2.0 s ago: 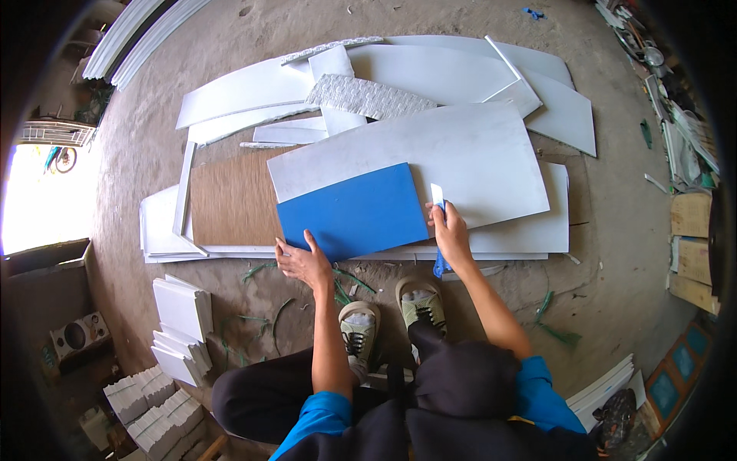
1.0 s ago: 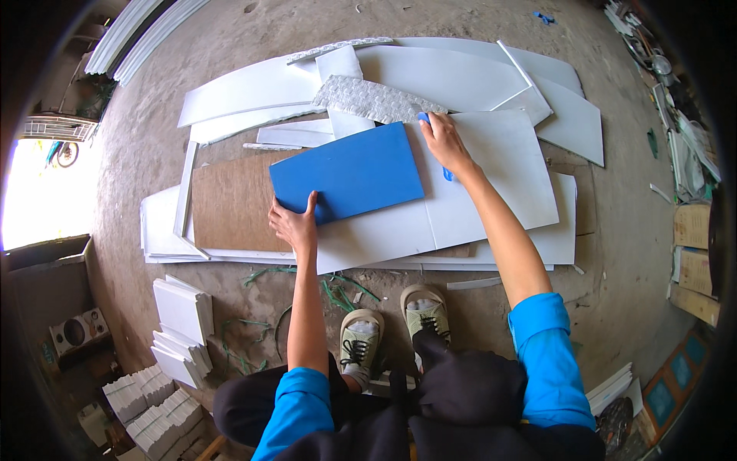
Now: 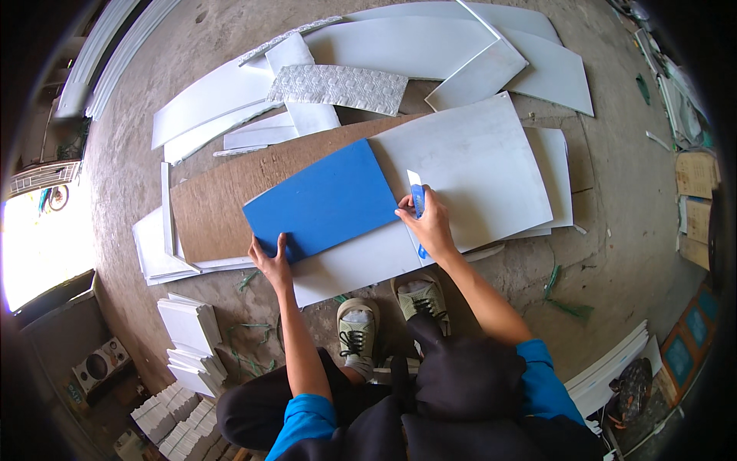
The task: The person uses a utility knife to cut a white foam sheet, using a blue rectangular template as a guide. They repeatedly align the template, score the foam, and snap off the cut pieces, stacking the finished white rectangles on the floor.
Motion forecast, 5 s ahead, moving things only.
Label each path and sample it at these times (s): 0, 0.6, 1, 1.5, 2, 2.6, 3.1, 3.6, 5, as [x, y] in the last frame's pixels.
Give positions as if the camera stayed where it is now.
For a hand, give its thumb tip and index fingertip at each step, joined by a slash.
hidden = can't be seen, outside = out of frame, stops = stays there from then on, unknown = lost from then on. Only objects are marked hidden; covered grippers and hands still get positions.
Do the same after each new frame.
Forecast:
blue utility knife: [419, 210] [419, 207] [419, 205] [421, 205] [418, 205] [385, 164] [411, 205] [414, 201] [431, 224]
left hand: [281, 234]/[255, 232] [285, 231]/[254, 230] [277, 218]/[247, 213] [325, 177]/[303, 158] [360, 143]/[357, 143] [358, 141]/[353, 146] [358, 141]/[353, 144] [350, 141]/[348, 144] [349, 137]/[348, 144]
right hand: [399, 212]/[411, 201] [400, 210]/[412, 200] [402, 208]/[415, 199] [403, 209]/[415, 197] [404, 203]/[416, 195] [378, 158]/[385, 147] [389, 182]/[399, 178] [407, 194]/[416, 190] [422, 217]/[430, 215]

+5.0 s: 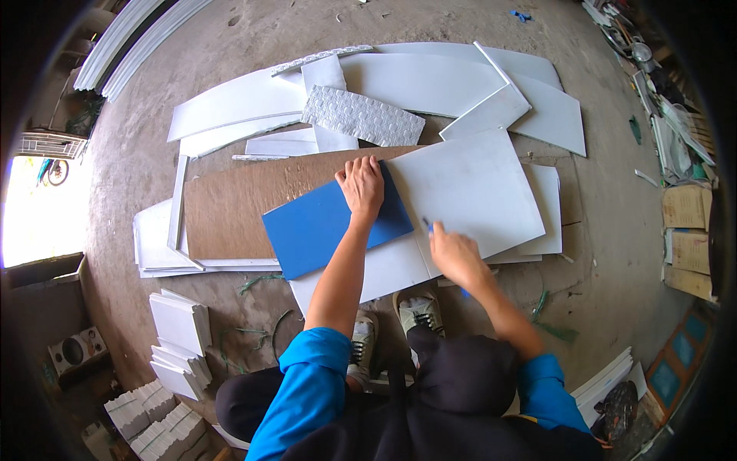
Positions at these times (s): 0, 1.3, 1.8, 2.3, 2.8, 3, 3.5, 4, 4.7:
blue rectangular template: [336, 220] [338, 219] [333, 217] [333, 217] [333, 218] [333, 218] [334, 214] [254, 201] [230, 199]
blue utility knife: [439, 243] [439, 273] [403, 175] [390, 171] [434, 245] [447, 266] [462, 261] [415, 187] [468, 211]
large white foam sheet: [415, 218] [419, 218] [415, 201] stops
left hand: [372, 159]/[370, 165] [374, 157]/[371, 162] [358, 152]/[359, 160] [359, 152]/[359, 160] [358, 151]/[357, 159] [361, 151]/[359, 159] [414, 191]/[384, 160] [315, 214]/[309, 181] [380, 172]/[359, 152]
right hand: [432, 236]/[438, 236] [430, 268]/[435, 265] [399, 174]/[407, 171] [382, 168]/[390, 165] [424, 231]/[426, 225] [435, 256]/[438, 251] [450, 252]/[458, 252] [404, 171]/[405, 180] [464, 218]/[479, 173]

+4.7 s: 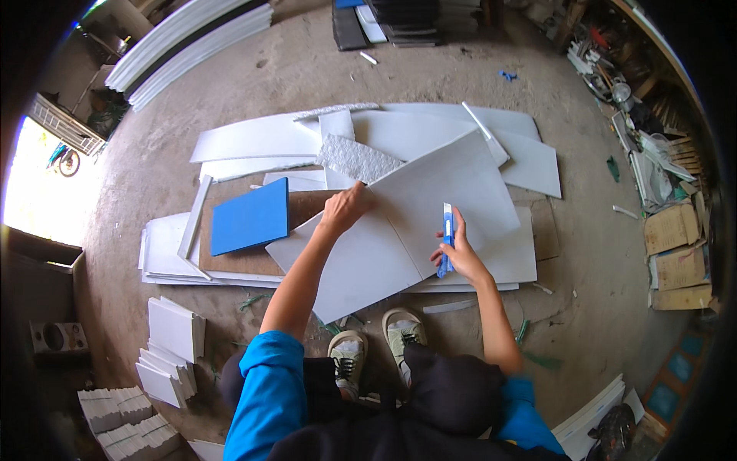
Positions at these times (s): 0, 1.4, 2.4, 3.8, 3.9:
blue utility knife: [447, 239] [408, 208] [392, 198] stops
large white foam sheet: [398, 226] [379, 235] [379, 235] [363, 234] [362, 234]
left hand: [376, 207]/[360, 190] [374, 176]/[364, 177] [374, 190]/[367, 181] [386, 189]/[379, 177] [386, 187]/[379, 176]
right hand: [443, 244]/[456, 207] [410, 213]/[418, 222] [391, 200]/[401, 211] [390, 209]/[399, 199] [390, 208]/[398, 198]

